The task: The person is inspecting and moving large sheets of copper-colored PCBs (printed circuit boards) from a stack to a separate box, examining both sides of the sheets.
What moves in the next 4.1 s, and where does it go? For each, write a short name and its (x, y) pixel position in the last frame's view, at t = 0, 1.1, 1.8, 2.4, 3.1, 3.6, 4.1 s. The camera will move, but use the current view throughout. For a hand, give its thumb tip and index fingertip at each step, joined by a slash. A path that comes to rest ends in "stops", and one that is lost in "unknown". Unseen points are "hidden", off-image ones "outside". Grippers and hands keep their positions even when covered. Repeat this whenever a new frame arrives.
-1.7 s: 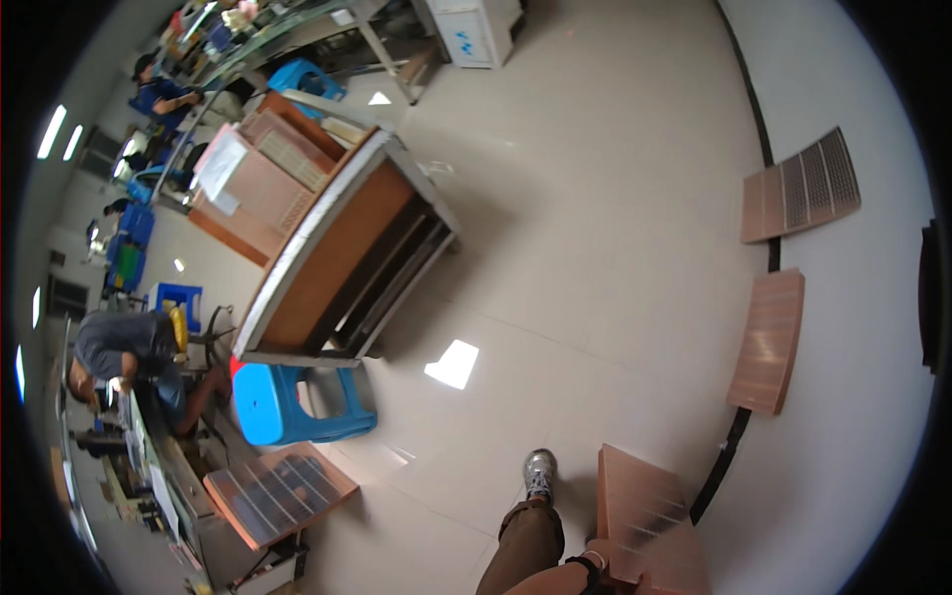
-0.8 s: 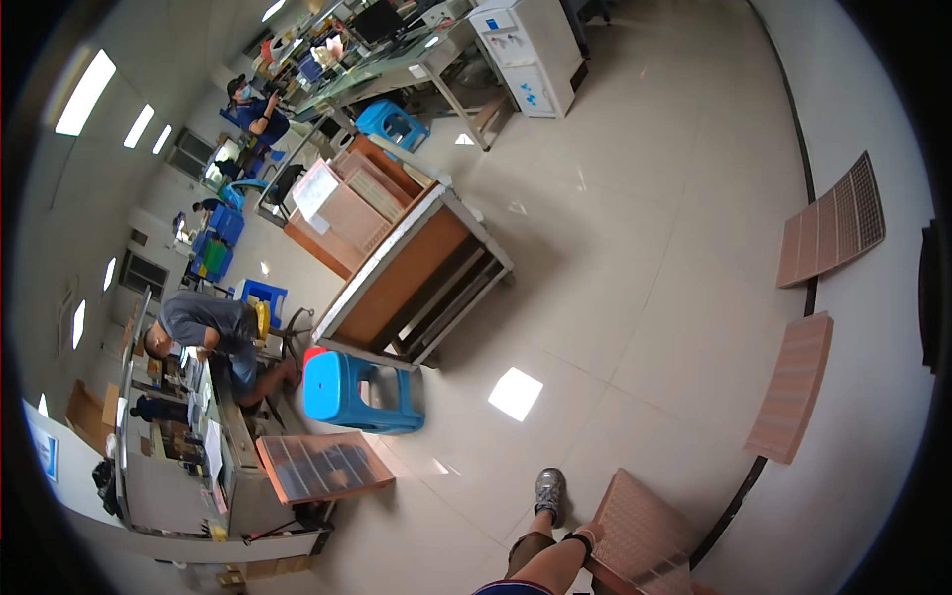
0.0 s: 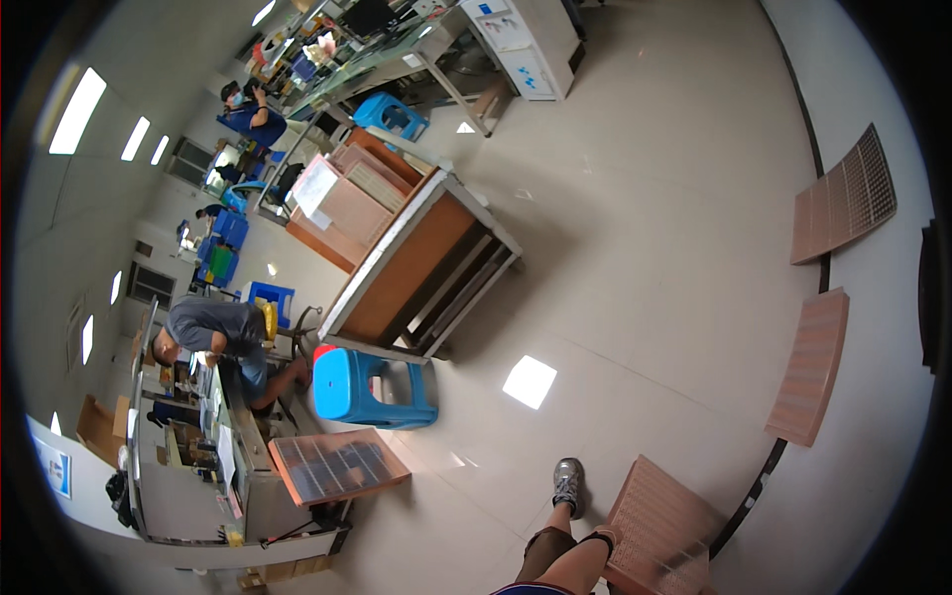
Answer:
stack of copper PCB sheets: (660, 530) (573, 500) (435, 485) (374, 481) (352, 444) (332, 450) (340, 469)
left hand: (617, 527)/(614, 525) (531, 525)/(536, 525) (468, 545)/(475, 545) (432, 522)/(439, 518) (395, 474)/(395, 467) (372, 485)/(375, 479) (358, 510)/(365, 502)
right hand: (702, 590)/outside (639, 517)/(647, 515) (446, 426)/(454, 427) (359, 418)/(363, 422) (332, 407)/(337, 404) (319, 417)/(327, 413) (347, 425)/(357, 427)

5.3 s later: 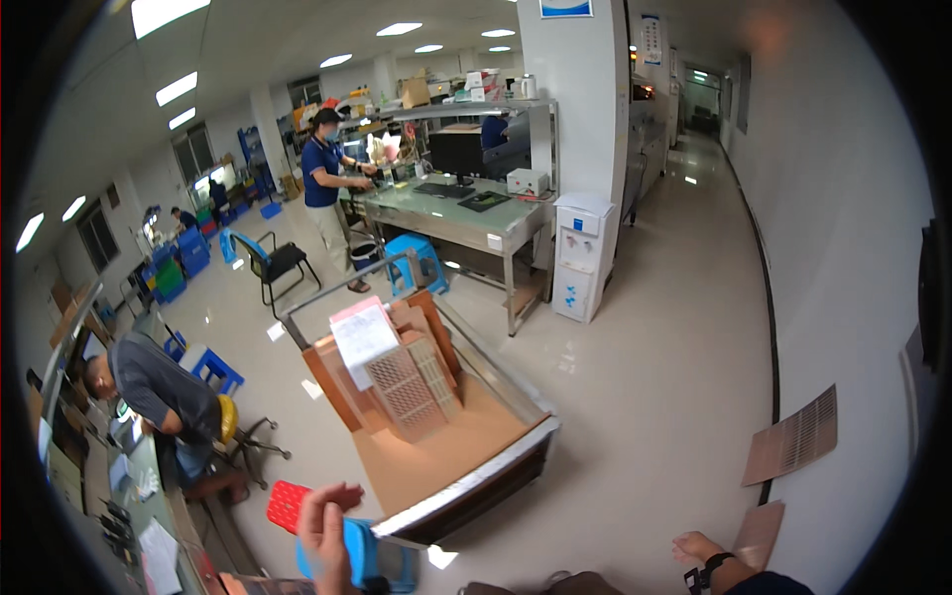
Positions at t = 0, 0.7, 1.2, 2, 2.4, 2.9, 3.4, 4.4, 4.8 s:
left hand: (335, 513)/(344, 499) (668, 275)/(666, 263) (668, 265)/(661, 256) (605, 165)/(611, 168) (504, 204)/(503, 195) (495, 229)/(491, 231) (473, 244)/(470, 249) (388, 296)/(372, 299) (382, 327)/(381, 341)
right hand: (675, 542)/(673, 547) (719, 449)/(713, 453) (702, 378)/(696, 378) (612, 320)/(612, 327) (591, 309)/(593, 316) (547, 278)/(554, 276) (498, 269)/(503, 276) (437, 262)/(437, 270) (429, 255)/(431, 261)

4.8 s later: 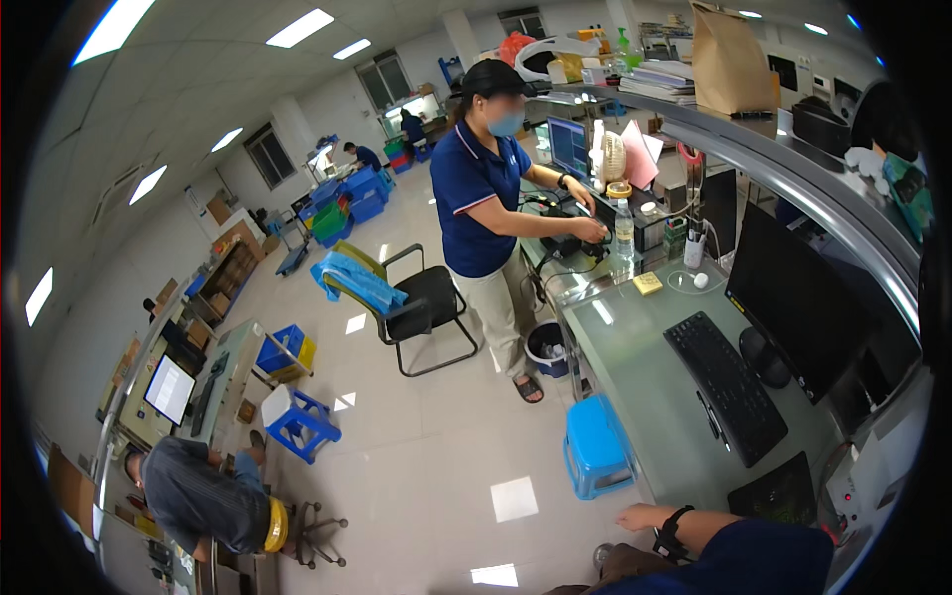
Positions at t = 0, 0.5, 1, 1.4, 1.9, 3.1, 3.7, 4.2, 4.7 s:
right hand: (618, 525)/(618, 525) (615, 520)/(621, 529) (504, 477)/(510, 483) (465, 471)/(480, 475) (471, 434)/(480, 434) (391, 490)/(398, 488) (382, 497)/(391, 497) (325, 544)/(334, 544) (298, 548)/(306, 547)

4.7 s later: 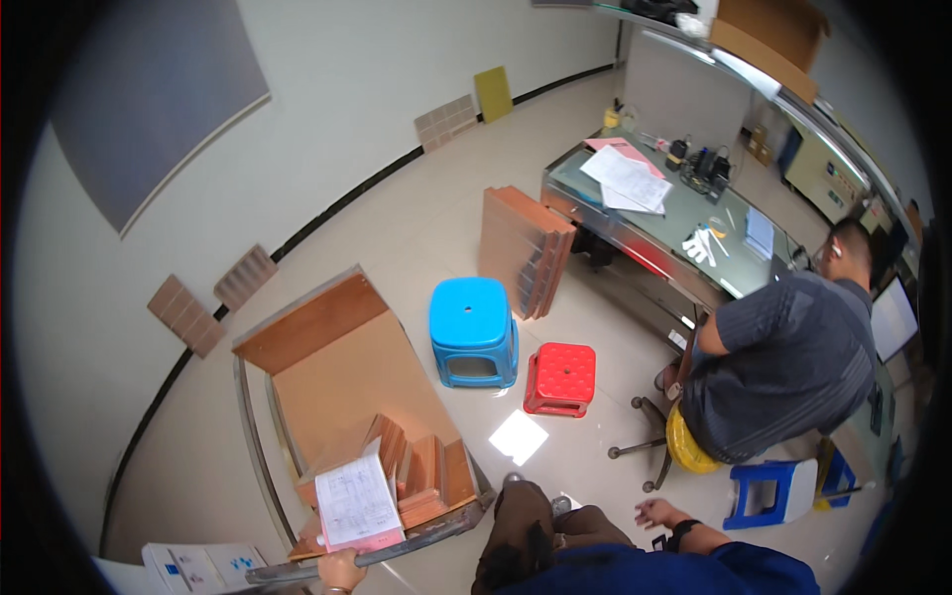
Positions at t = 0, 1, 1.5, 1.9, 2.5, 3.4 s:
metal cart with wooden panels: (354, 424) (352, 430) (349, 421) (330, 338) stops
light blue plastic stool: (473, 330) (473, 330) (473, 330) (473, 330) (473, 330) (438, 324)
small red plastic stool: (561, 379) (561, 379) (561, 379) (561, 379) (561, 379) (530, 386)
left hand: (362, 565)/(356, 556) (412, 556)/(397, 538) (435, 465)/(439, 465) (416, 318)/(426, 313) (397, 278)/(409, 282) (412, 337)/(422, 348)
right hand: (640, 505)/(635, 508) (572, 368)/(571, 374) (556, 343)/(555, 349) (569, 318)/(570, 324) (580, 331)/(583, 341) (560, 366)/(560, 366)

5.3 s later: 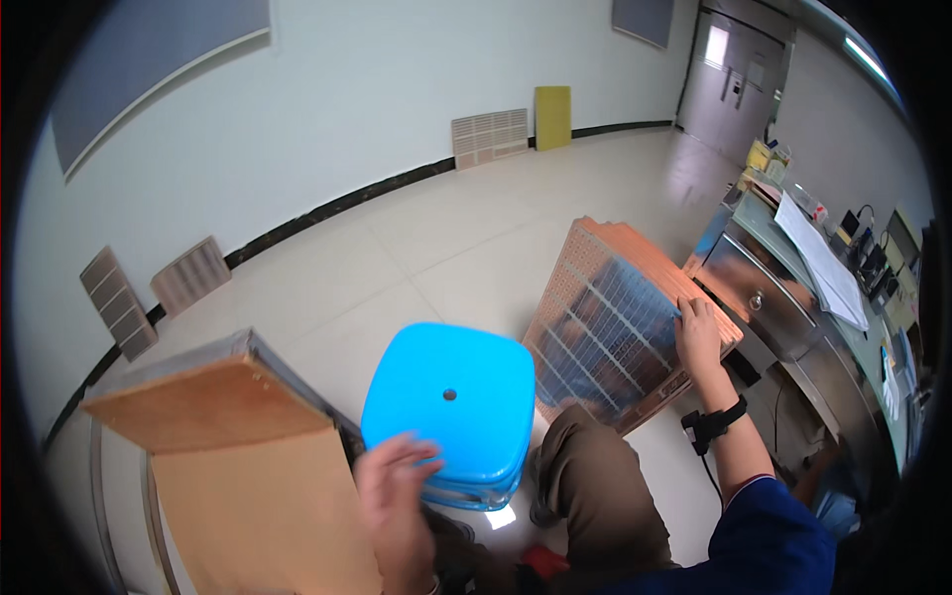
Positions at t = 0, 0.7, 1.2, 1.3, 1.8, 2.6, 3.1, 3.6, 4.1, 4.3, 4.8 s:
stack of copper PCB sheets: (607, 327) (613, 327) (608, 315) (604, 311) (578, 328) (571, 366) (601, 370) (517, 441) (492, 468) (492, 457) (507, 452)
left hand: (410, 464)/(407, 442) (482, 438)/(492, 428) (485, 314)/(490, 322) (515, 305)/(517, 311) (483, 247)/(513, 261) (490, 266)/(520, 291) (523, 248)/(565, 293) (293, 581)/(411, 579) (396, 593)/(386, 556) (430, 580)/(415, 550) (426, 582)/(410, 563)
right hand: (681, 323)/(684, 303) (673, 328)/(679, 307) (651, 353)/(656, 321) (648, 358)/(649, 332) (635, 391)/(633, 364) (622, 448)/(612, 467) (650, 462)/(644, 478) (643, 406)/(628, 425) (603, 427)/(608, 430) (602, 432)/(608, 433) (611, 435)/(609, 412)

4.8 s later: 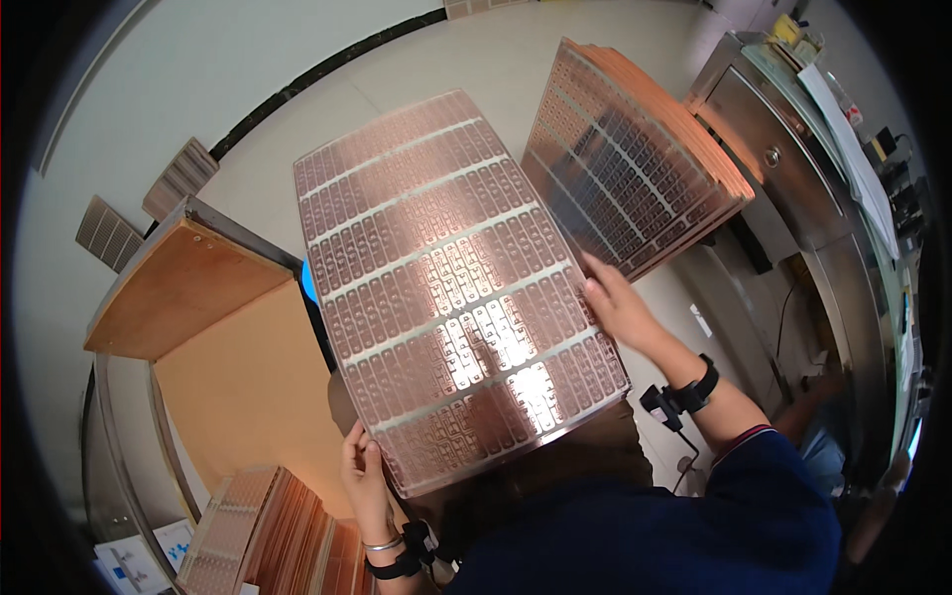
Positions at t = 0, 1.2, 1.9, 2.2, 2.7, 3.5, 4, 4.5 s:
stack of copper PCB sheets: (446, 290) (391, 565) stops
single copper PCB sheet: hidden (399, 265) (354, 274) (368, 282) (365, 301) (419, 282) (462, 276) (441, 287)
left hand: (376, 445)/(363, 422) (209, 471)/(214, 418) (295, 472)/(283, 440) (292, 479)/(284, 450) (283, 468)/(274, 443) (297, 477)/(297, 465) (314, 480)/(313, 459) (315, 483)/(308, 465)
right hand: (584, 284)/(586, 256) (599, 255)/(567, 217) (640, 207)/(621, 192) (629, 229)/(617, 209) (628, 238)/(607, 223) (609, 267)/(582, 270) (860, 164)/(860, 149) (826, 119)/(827, 120)

